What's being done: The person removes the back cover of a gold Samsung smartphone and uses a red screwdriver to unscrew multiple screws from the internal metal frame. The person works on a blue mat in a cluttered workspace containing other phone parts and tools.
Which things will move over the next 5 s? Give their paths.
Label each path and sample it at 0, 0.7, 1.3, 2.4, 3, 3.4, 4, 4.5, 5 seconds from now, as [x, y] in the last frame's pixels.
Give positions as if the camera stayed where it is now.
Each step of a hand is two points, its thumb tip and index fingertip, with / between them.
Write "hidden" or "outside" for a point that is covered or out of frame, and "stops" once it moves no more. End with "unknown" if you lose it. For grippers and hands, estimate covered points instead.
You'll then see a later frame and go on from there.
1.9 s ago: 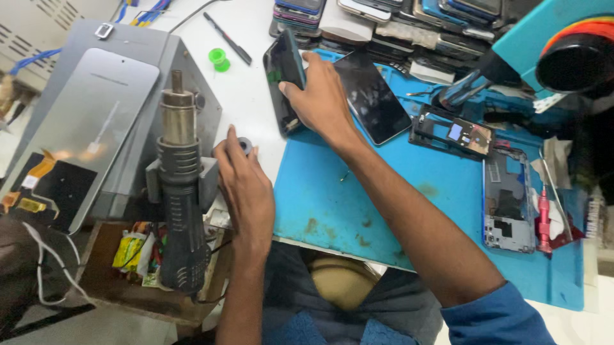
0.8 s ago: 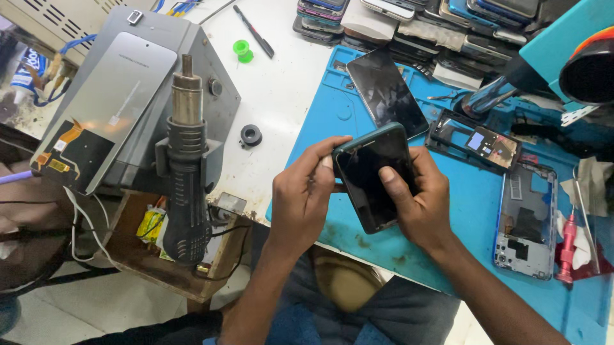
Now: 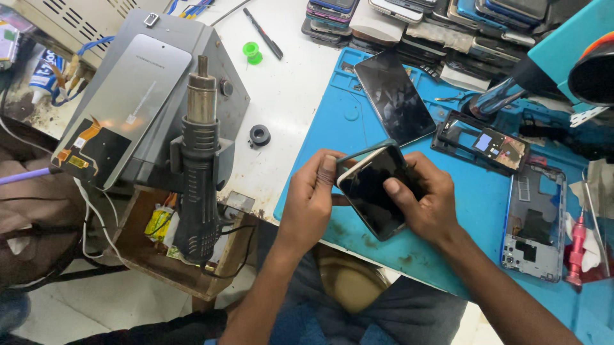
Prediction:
gold Samsung phone body: [380, 192] [377, 199] [368, 205] [444, 159] [430, 163] [415, 168] [411, 175] [389, 160] [393, 168]
yellowish phone case with dark rim: [378, 187] [380, 194] [367, 194] [304, 149] [296, 123] stops
cracked display panel with blue backing: [380, 193] [375, 202] [358, 213] hidden hidden hidden hidden hidden [397, 180]
left hand: [334, 153]/[357, 162] [347, 162]/[346, 168] [336, 169]/[338, 181] [241, 157]/[250, 147] [290, 165]/[269, 141] [387, 236]/[382, 185] [404, 218]/[399, 192] [357, 183]/[351, 162] [364, 199]/[360, 172]
right hand: [387, 181]/[390, 173] [366, 198]/[378, 170] [365, 215]/[376, 172] [515, 135]/[423, 117] [498, 136]/[405, 121] [475, 136]/[422, 109] [446, 141]/[389, 140] [437, 139]/[387, 149] [438, 144]/[386, 144]

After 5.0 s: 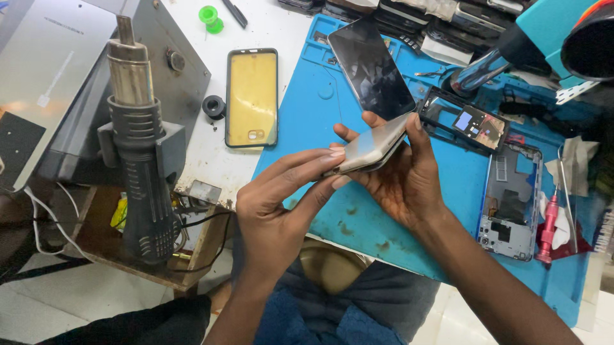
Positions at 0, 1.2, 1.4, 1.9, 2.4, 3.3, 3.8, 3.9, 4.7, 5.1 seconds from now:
gold Samsung phone body: [372, 146] [345, 143] [334, 175] [361, 218] [378, 228] stops
cracked display panel with blue backing: [376, 159] [381, 182] [392, 195] [369, 220] [377, 229] [430, 178] [429, 152] [433, 150] hidden hidden
left hand: [340, 182]/[335, 153] [294, 172]/[286, 149] [305, 214]/[282, 175] [350, 280]/[322, 242] [372, 291]/[345, 274] [376, 181]/[375, 154] [372, 173]/[376, 161] [372, 172]/[377, 161] [383, 170]/[384, 152] [376, 168]/[378, 150]
right hand: [420, 118]/[365, 119] [425, 131]/[354, 128] [396, 146]/[374, 158] [394, 202]/[407, 162] [386, 303]/[393, 252] [433, 172]/[437, 161] [379, 200]/[375, 184] [386, 200]/[380, 187] [400, 184]/[400, 179] [397, 191]/[396, 181]

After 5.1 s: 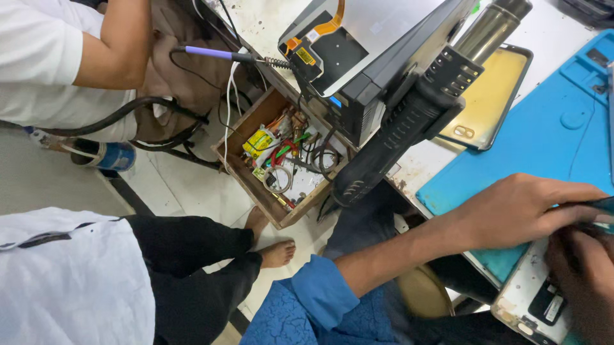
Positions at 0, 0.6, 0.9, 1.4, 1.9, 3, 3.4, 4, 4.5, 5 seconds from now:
gold Samsung phone body: [545, 283] [545, 283] [545, 283] [545, 283] [545, 283] [578, 284] [559, 268] [571, 276] [572, 273] [569, 268]
cracked display panel with blue backing: hidden [592, 132] [524, 105] [500, 100] [480, 102] stops
small black glass fragment: [531, 341] [531, 341] [531, 341] [531, 341] [531, 341] [499, 279] [488, 257] hidden hidden hidden
left hand: [584, 218]/[599, 200] [579, 166]/[568, 179] [568, 134]/[568, 150] [531, 108]/[530, 136] [526, 124]/[506, 105] [541, 315]/[601, 241] [527, 294]/[579, 231] [529, 290]/[592, 232] [536, 289]/[600, 234] [578, 323]/outside
right hand: [556, 249]/[564, 238] outside outside outside outside outside outside outside outside outside

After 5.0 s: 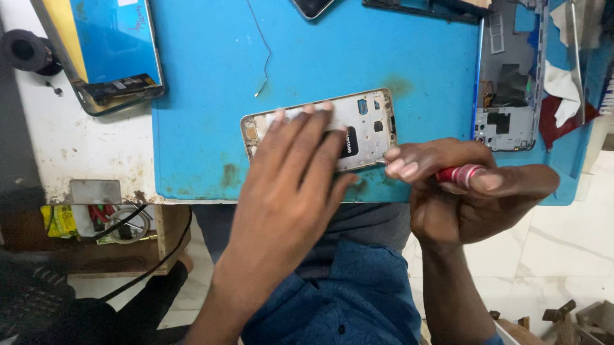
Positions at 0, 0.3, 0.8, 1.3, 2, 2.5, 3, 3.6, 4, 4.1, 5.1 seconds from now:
cracked display panel with blue backing: [117, 34] [117, 34] [117, 34] [117, 34] [117, 34] [117, 34] [117, 34] [117, 34] outside outside [90, 16]
red precision screwdriver: [443, 173] [421, 182] [419, 175] [432, 168] [423, 172] [422, 167] [418, 163] [420, 155] [421, 154] [427, 163] [481, 146]
small black glass fragment: hidden [258, 179] [258, 179] [258, 179] [253, 182] hidden hidden [76, 46] hidden hidden hidden
left hand: [355, 182]/[340, 127] [364, 193]/[392, 149] [360, 190]/[391, 150] [271, 187]/[222, 166] [254, 183]/[232, 175] [237, 205]/[227, 198] [216, 202]/[212, 200] [24, 32]/[13, 32] [138, 28]/outside [124, 25]/outside [376, 181]/[372, 153]
right hand: [445, 185]/[469, 166] [420, 216]/[461, 187] [425, 175]/[462, 174] [438, 167]/[473, 163] [440, 175]/[465, 169] [435, 175]/[467, 162] [426, 174]/[463, 160] [420, 164]/[460, 151] [416, 169]/[464, 153] [418, 173]/[467, 160] [491, 151]/[551, 142]

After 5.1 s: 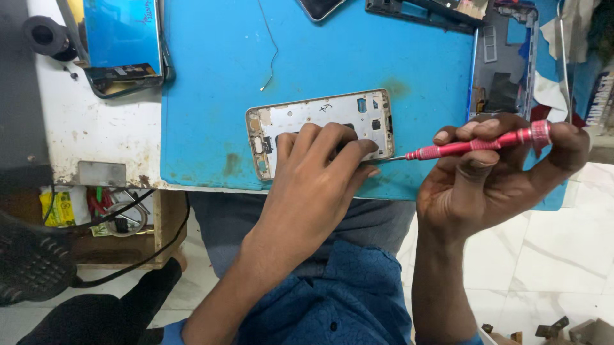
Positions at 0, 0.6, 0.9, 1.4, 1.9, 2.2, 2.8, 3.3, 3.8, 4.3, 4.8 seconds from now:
red precision screwdriver: [472, 146] [458, 149] [450, 162] [430, 127] [419, 107] [423, 106] [437, 153] [473, 136] [479, 161] [454, 168] [476, 160]
left hand: [373, 176]/[369, 149] [363, 173]/[370, 149] [382, 177]/[382, 158] [407, 172]/[407, 159] [360, 147]/[354, 148] [356, 149]/[351, 135] [225, 100]/[216, 83] outside outside [292, 96]/[328, 48] [384, 180]/[442, 140]
right hand: [480, 150]/[537, 144] [464, 145]/[518, 152] [456, 146]/[500, 141] [389, 96]/[397, 83] [414, 104]/[416, 92] [432, 118]/[425, 104] [438, 143]/[486, 147] [488, 140]/[525, 146] [491, 164]/[539, 176] [448, 179]/[488, 172] [483, 169]/[518, 164]

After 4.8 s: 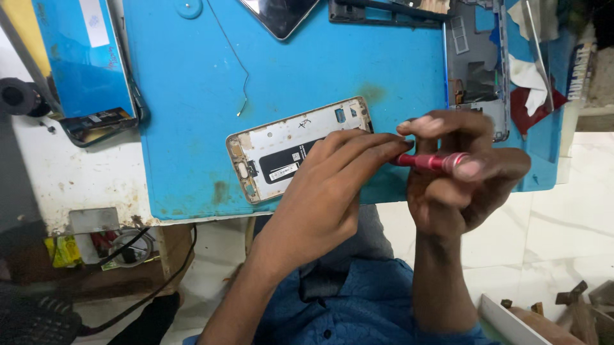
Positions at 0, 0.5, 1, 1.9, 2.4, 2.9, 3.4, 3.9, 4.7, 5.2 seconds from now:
red precision screwdriver: [427, 161] [412, 166] [471, 138] [465, 122] [436, 60] [389, 75] [382, 72] [399, 67] [426, 80] [447, 87]
left hand: [350, 187]/[397, 142] [325, 183]/[335, 199] [360, 160]/[360, 136] [363, 162]/[357, 149] [163, 2]/outside outside [323, 127]/[359, 63] [304, 113]/[326, 106] [330, 112]/[336, 91] [226, 46]/[213, 40]
right hand: [435, 169]/[466, 161] [442, 189]/[449, 167] [467, 139]/[542, 126] [470, 119]/[537, 105] [430, 64]/[498, 43] [391, 75]/[435, 58] [424, 52]/[431, 33] [439, 64]/[442, 39] [421, 88]/[468, 55] [428, 92]/[505, 71]

